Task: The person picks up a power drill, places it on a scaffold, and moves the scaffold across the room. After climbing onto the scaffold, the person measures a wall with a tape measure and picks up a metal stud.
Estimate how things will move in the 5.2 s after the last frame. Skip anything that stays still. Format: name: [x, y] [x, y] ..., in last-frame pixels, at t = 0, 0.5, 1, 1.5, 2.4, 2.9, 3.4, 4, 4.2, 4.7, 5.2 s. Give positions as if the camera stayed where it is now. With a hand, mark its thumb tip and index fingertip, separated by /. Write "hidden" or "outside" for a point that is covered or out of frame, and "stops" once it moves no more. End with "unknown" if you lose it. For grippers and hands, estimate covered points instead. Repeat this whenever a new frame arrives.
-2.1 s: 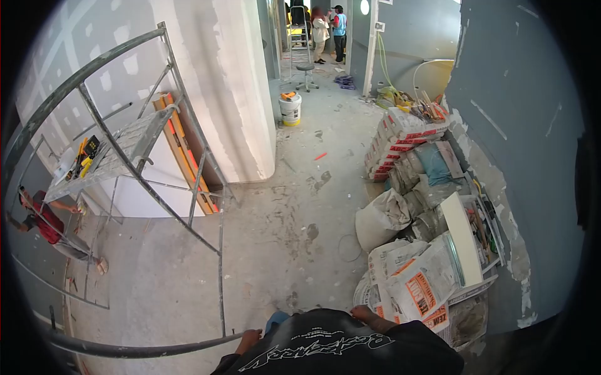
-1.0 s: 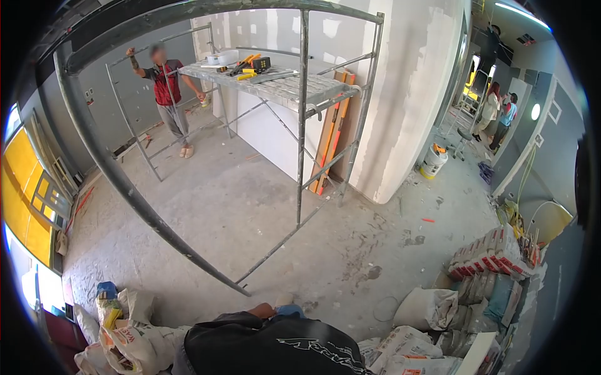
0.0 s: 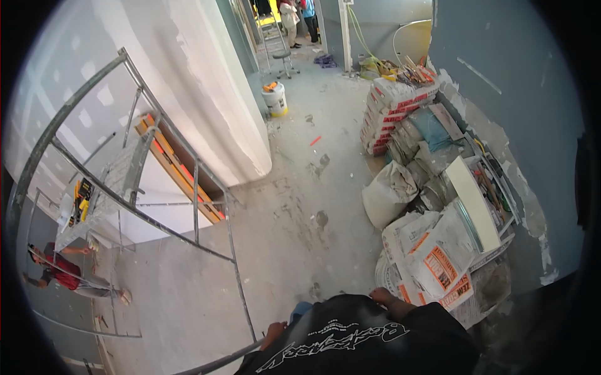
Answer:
orange cordless power drill: [269, 87] [269, 87] [269, 87] [269, 87] [269, 87] [269, 87] [269, 87] [269, 87] [269, 87] [270, 85] [267, 57]
left hand: [288, 328]/[287, 326] [291, 317]/[288, 321] [288, 309]/[288, 309] [257, 253]/[257, 256] [275, 184]/[275, 188] [269, 130]/[269, 133] [257, 93]/[258, 96] [274, 89]/[275, 93] [272, 81]/[274, 83] [281, 85]/[282, 87] [274, 77]/[275, 80]
right hand: [370, 298]/[372, 297] [365, 288]/[367, 289] [372, 284]/[370, 281] [323, 213]/[327, 217] [307, 122]/[309, 125] [305, 93]/[308, 96] [297, 80]/[299, 82] [287, 84]/[289, 86] [273, 80]/[273, 82] [272, 80]/[271, 80] [264, 53]/[263, 55]

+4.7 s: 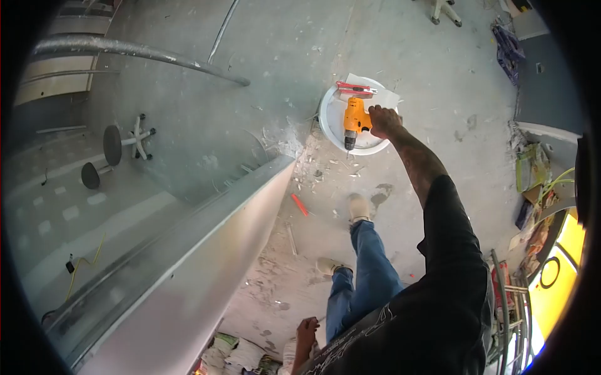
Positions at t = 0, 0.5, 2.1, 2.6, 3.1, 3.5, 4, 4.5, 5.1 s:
orange cordless power drill: [358, 120] [385, 269] outside outside outside outside [130, 358] [132, 359] [135, 365]
left hand: [314, 320]/[315, 319] [307, 327]/[309, 322] [316, 362]/[322, 360] [276, 372]/[279, 369] unknown
right hand: [376, 125]/[375, 114] [367, 316]/[366, 280] outside outside unknown

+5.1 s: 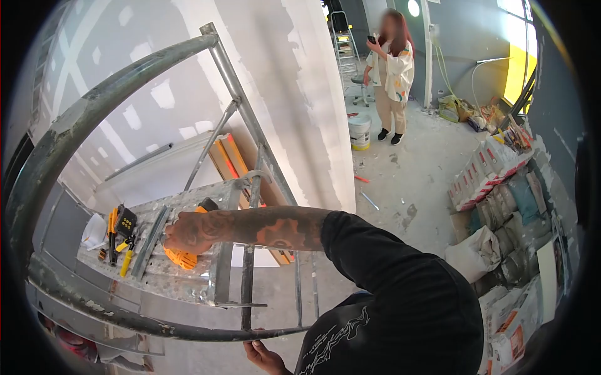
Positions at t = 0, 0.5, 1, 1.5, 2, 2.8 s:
left hand: [254, 341]/[255, 333] [254, 341]/[255, 334] [253, 339]/[255, 331] [262, 344]/[260, 336] [296, 370]/[292, 363] outside
right hand: [187, 249]/[177, 247] [199, 253]/[185, 254] [199, 261]/[184, 261] [200, 284]/[187, 283] [277, 298]/[266, 300] outside

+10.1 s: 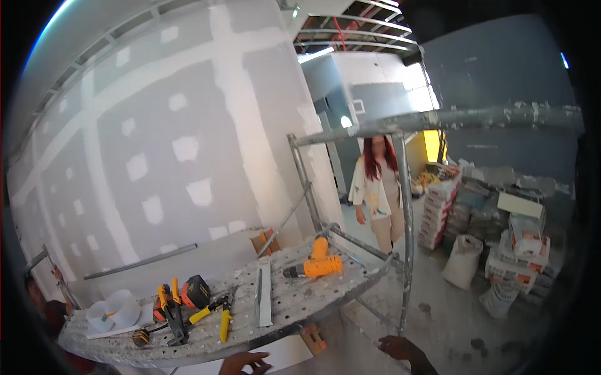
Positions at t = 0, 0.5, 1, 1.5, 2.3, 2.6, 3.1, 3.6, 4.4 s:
left hand: [269, 368]/[265, 352] [239, 364]/[223, 348] [231, 355]/[219, 347] [242, 369]/[233, 362] [312, 357]/[316, 351] [349, 351]/[352, 349] [375, 348]/[380, 348] outside unknown
right hand: [381, 348]/[382, 343] [355, 358]/[356, 350] [363, 359]/[365, 352] [357, 360]/[361, 353] outside outside unknown

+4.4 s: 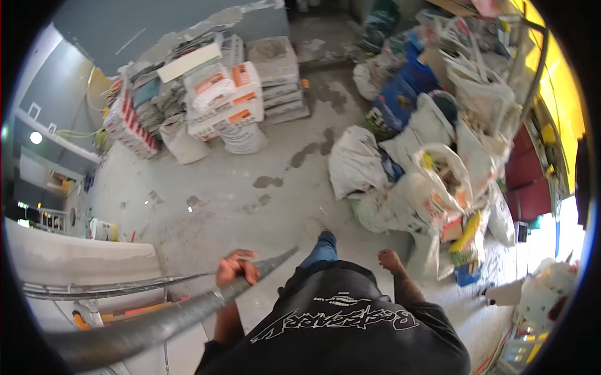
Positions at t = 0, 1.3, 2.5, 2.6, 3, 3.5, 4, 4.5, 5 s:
metal scaffold with perforated platform: [99, 314] [99, 314] [99, 314] [96, 359] [101, 366] [101, 366] outside outside outside
left hand: [218, 262]/[254, 254] [218, 243]/[225, 237] [130, 299]/[131, 292] [129, 298]/[130, 291] [125, 298]/[126, 291] [127, 298]/[129, 291] [127, 294]/[130, 290] [109, 288]/[121, 293] [108, 289]/[121, 289]
right hand: [379, 256]/[377, 258] [169, 171]/[171, 171] [68, 275]/[71, 280] [69, 280]/[73, 287] [75, 284]/[84, 291] [76, 284]/[85, 292] [106, 282]/[99, 283] [104, 291]/[115, 292] [116, 288]/[120, 284]

